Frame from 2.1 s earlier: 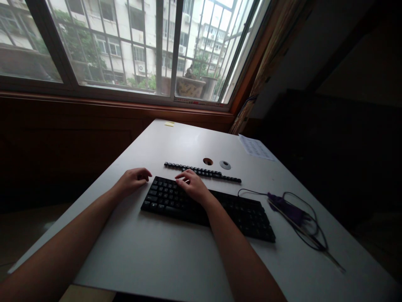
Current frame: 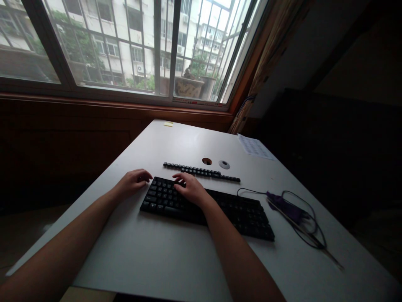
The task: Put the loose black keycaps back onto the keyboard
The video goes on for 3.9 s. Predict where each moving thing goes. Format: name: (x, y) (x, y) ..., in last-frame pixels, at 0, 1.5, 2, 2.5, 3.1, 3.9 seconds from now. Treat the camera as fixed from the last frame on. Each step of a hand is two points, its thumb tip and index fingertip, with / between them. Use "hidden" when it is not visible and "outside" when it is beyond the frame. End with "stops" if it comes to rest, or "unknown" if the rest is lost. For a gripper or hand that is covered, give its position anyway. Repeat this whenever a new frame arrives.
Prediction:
left hand: (145, 182)/(152, 180) (154, 181)/(155, 183) stops

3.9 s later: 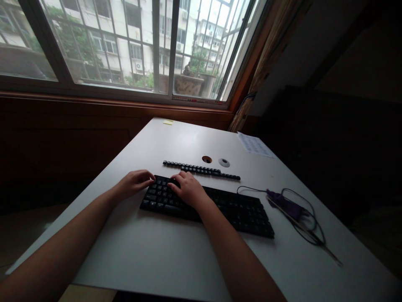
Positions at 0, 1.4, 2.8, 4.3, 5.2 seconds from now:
right hand: (169, 185)/(170, 180) (171, 183)/(176, 182) (182, 179)/(179, 174) (181, 179)/(175, 174) (181, 178)/(179, 179)

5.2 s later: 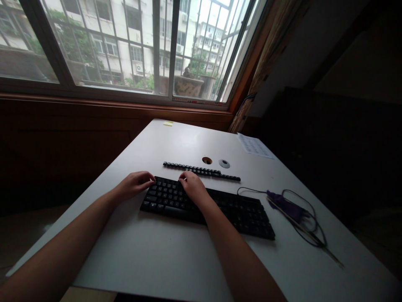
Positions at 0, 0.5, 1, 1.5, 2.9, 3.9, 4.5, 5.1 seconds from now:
black keycap: (180, 180) (180, 180) (180, 179) (179, 177) (177, 187) stops
right hand: (181, 179)/(179, 180) (185, 182)/(176, 179) (183, 181)/(177, 178) (180, 181)/(177, 176) (179, 190)/(175, 186) (181, 190)/(178, 187) (182, 188)/(179, 187) (181, 190)/(176, 190)

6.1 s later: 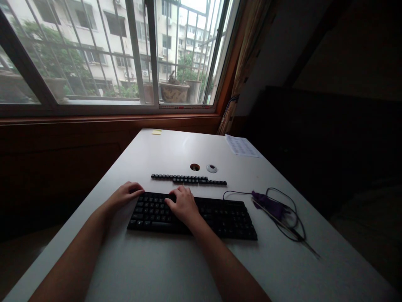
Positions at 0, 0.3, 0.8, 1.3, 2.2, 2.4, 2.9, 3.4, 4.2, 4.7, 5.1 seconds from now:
black keycap: (175, 180) (175, 180) (175, 180) (175, 180) (174, 181) (171, 185) (171, 187) (173, 189) (175, 188) stops
right hand: (166, 200)/(170, 195) (167, 197)/(169, 195) (172, 195)/(170, 192) (177, 191)/(172, 187) (179, 187)/(174, 178) (179, 188)/(172, 181) (174, 190)/(168, 185) (175, 190)/(171, 189) (176, 190)/(172, 188) stops

